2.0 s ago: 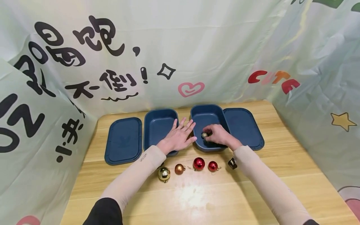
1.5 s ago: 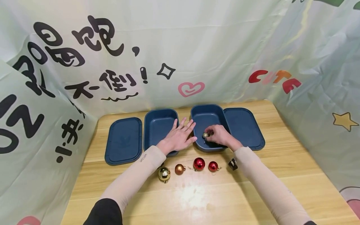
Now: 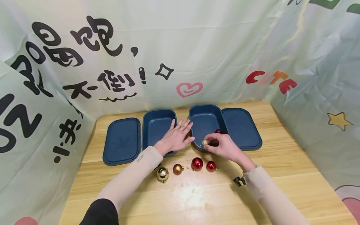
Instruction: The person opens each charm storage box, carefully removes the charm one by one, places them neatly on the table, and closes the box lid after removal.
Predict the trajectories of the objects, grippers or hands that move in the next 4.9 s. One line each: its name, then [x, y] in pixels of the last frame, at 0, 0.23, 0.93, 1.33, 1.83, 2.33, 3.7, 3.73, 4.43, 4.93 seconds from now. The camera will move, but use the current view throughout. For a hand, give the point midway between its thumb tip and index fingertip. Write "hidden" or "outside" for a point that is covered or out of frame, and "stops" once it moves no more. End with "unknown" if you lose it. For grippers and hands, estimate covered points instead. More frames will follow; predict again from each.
small gold glitter bauble: [205, 142] [201, 145] [177, 174] [167, 188] [162, 197] stops
left hand: [196, 130] [188, 129] [155, 125] [151, 125] unknown
right hand: [207, 145] [203, 148] [179, 178] [169, 191] [164, 200] [164, 201] [169, 192] [170, 191] [201, 151] [215, 138]

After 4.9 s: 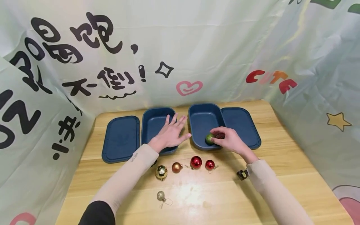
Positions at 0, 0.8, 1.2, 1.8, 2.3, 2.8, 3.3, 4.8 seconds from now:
green glitter bauble: [210, 139] [210, 139] [206, 137] [205, 136] [207, 135] [205, 142] [194, 156] [179, 188]
right hand: [214, 137] [213, 137] [209, 136] [206, 136] [209, 135] [207, 142] [196, 157] [179, 190]

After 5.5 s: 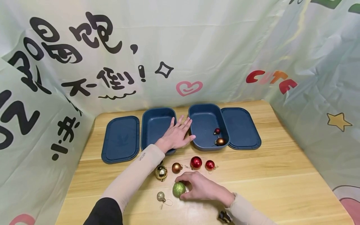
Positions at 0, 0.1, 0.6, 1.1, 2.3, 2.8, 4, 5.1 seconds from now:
small dark red bauble: [217, 131] [217, 131] [217, 131] [217, 131] [217, 131] [215, 132] [207, 133] [206, 151]
right hand: [180, 191] [180, 192] [181, 191] [194, 165] [216, 130] [214, 131] [209, 134] [207, 154]

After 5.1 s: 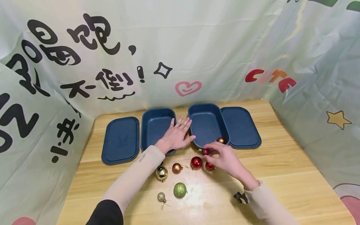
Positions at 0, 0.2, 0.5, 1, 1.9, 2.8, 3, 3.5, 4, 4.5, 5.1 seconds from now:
small dark red bauble: [206, 151] [204, 159] [201, 167] [197, 176] [196, 182] stops
right hand: [207, 154] [206, 161] [203, 170] [199, 179] [198, 186] [198, 186] [198, 186] [207, 166] [218, 137] stops

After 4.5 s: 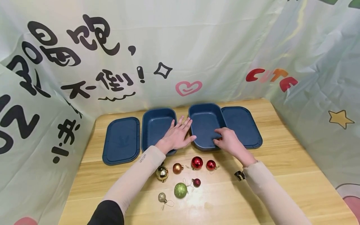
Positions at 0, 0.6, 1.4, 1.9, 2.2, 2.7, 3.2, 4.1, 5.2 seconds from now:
copper bauble: hidden [218, 139] [210, 138] [207, 137] [207, 135] [210, 138] [211, 145] [211, 162] [214, 175]
right hand: [218, 136] [219, 137] [212, 140] [208, 139] [208, 137] [211, 139] [212, 147] [212, 165] [214, 178]

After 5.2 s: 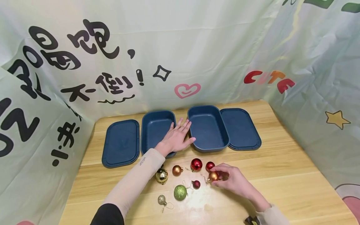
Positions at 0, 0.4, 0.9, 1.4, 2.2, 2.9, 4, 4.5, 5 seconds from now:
right hand: [214, 180] [214, 182] [214, 183] [214, 183] [216, 182] [221, 176] [198, 135] [185, 128] [180, 128]

